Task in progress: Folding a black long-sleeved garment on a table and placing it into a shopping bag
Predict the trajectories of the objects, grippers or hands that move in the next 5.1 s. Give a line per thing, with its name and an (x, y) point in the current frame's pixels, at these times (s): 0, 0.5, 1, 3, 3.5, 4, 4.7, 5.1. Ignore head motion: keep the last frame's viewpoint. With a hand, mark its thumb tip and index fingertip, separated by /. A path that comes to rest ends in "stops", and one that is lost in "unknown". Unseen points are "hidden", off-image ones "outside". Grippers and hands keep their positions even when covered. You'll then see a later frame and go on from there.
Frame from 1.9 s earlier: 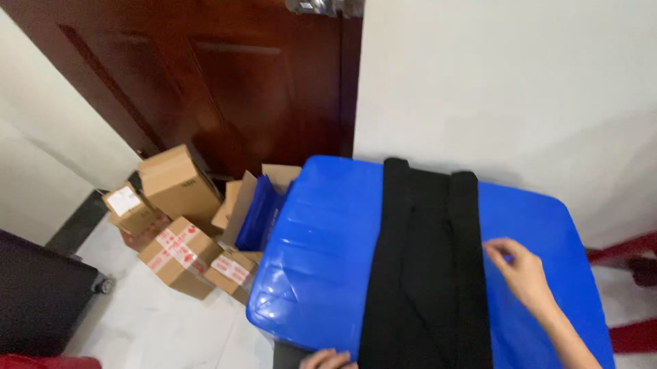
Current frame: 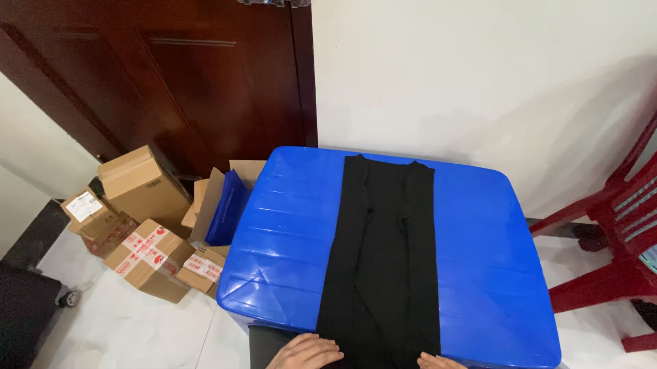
black long-sleeved garment: (383, 264) (383, 266) (385, 266) (401, 228) (392, 231) (389, 238) (390, 252) (385, 250)

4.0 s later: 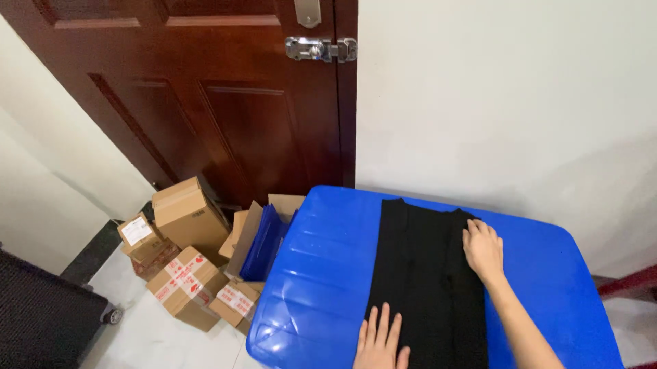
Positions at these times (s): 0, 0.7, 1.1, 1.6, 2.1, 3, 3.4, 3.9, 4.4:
black long-sleeved garment: (429, 295) (431, 316) (426, 313) (424, 308) (428, 305) (427, 295) (421, 298) (424, 314) (421, 324)
left hand: (409, 351)/(399, 314) (412, 351)/(403, 318) outside outside outside unknown
right hand: (464, 231)/(468, 221) (450, 321)/(461, 297) (456, 312)/(459, 290) (453, 267)/(468, 253) (451, 271)/(467, 259) (456, 228)/(475, 216) (437, 265)/(454, 248) (441, 267)/(455, 250) outside/(449, 338)

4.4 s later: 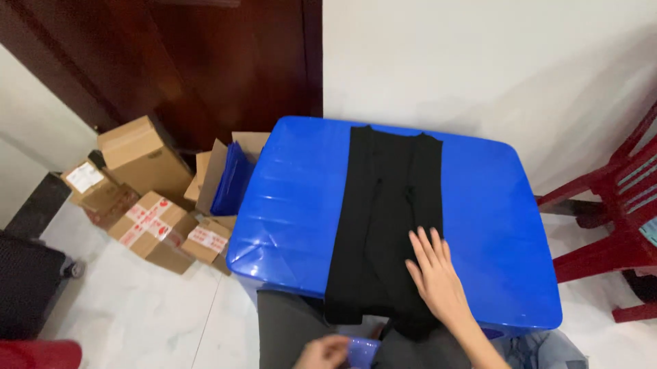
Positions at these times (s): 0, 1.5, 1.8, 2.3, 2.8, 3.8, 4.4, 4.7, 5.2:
black long-sleeved garment: (388, 228) (388, 237) stops
left hand: (345, 352)/(350, 343) (335, 318)/(330, 307) (335, 322)/(332, 305) (337, 323)/(330, 307) (338, 327)/(332, 304) (339, 326)/(336, 302) (337, 323)/(337, 311) (335, 322)/(334, 312) (333, 314)/(337, 308)
right hand: (408, 265)/(412, 235) (427, 348)/(422, 327) (430, 330)/(423, 324) (424, 335)/(422, 320) (419, 336)/(419, 324) (416, 338)/(418, 317) (415, 334)/(413, 328) (414, 338)/(415, 336) (407, 349)/(414, 339)

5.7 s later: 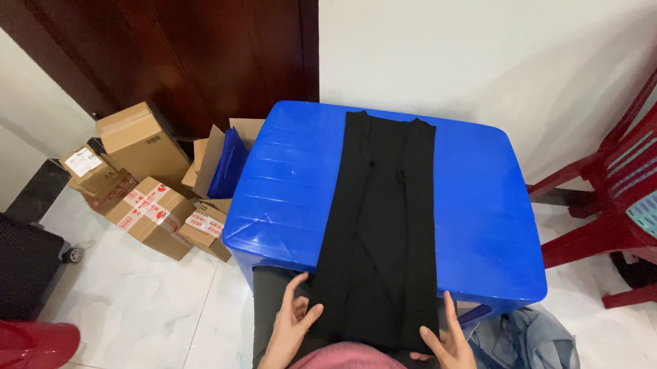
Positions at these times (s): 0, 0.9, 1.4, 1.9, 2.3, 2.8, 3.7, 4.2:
black long-sleeved garment: (383, 228) (386, 189) (386, 182) (386, 183) (386, 184) (388, 180) stops
left hand: (319, 305)/(307, 274) (342, 189)/(341, 187) (346, 174)/(345, 164) (346, 175)/(352, 154) (357, 173)/(366, 166) (365, 173)/(369, 162) (389, 214)/(393, 204) (357, 204)/(356, 186)
right hand: (423, 328)/(451, 293) (434, 200)/(434, 192) (430, 188)/(427, 177) (431, 186)/(431, 176) (430, 185)/(430, 173) (419, 200)/(416, 194) (416, 216)/(415, 221) (411, 208)/(408, 192)

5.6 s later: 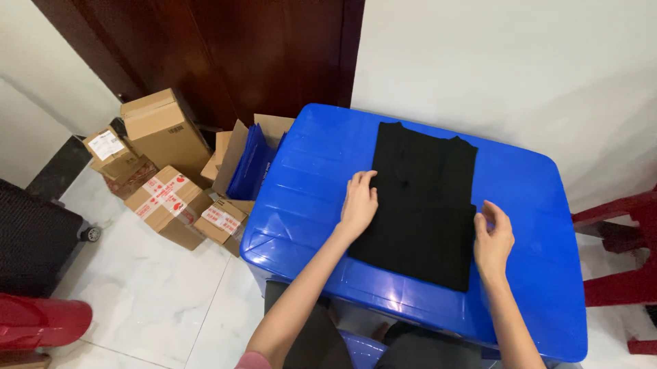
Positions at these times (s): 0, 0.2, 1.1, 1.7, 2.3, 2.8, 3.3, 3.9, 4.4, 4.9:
left hand: (372, 190)/(376, 174) (393, 207)/(388, 188) (363, 206)/(352, 177) (374, 205)/(368, 185) (392, 217)/(373, 188) (392, 217)/(374, 188) (389, 219)/(373, 191) (396, 217)/(396, 202) (388, 231)/(377, 202) (386, 225)/(368, 196)
right hand: (478, 216)/(486, 204) (446, 223)/(458, 208) (375, 217)/(379, 191) (378, 223)/(382, 193) (422, 239)/(435, 212) (396, 259)/(404, 228) (421, 242)/(430, 220) (447, 217)/(444, 202) (406, 260)/(414, 231) (435, 226)/(452, 201)

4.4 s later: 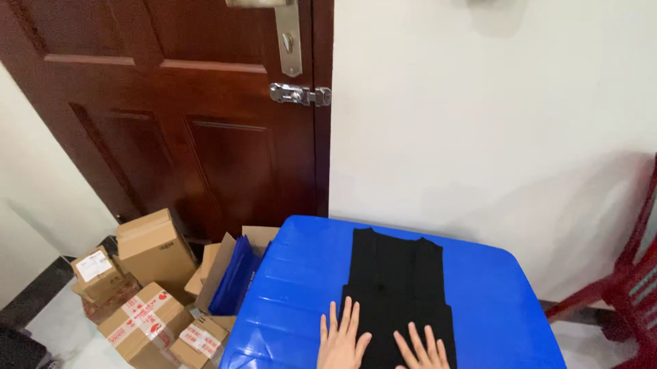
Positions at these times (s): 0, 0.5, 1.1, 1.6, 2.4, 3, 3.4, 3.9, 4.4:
black long-sleeved garment: (396, 305) (397, 305) (399, 306) (398, 304) (393, 302) (394, 280) (398, 313) (394, 342) (394, 343)
left hand: (370, 334)/(357, 303) (366, 327)/(347, 298) (364, 329)/(351, 299) (369, 334)/(356, 305) (343, 248)/(343, 243) (367, 232)/(364, 227) (355, 301)/(358, 295) (343, 357)/(353, 352) outside/(354, 363)
right hand: (392, 366)/(396, 332) (415, 325)/(426, 297) (380, 355)/(385, 318) (410, 361)/(419, 326) (437, 255)/(440, 250) (433, 243)/(431, 236) (461, 327)/(453, 321) outside outside

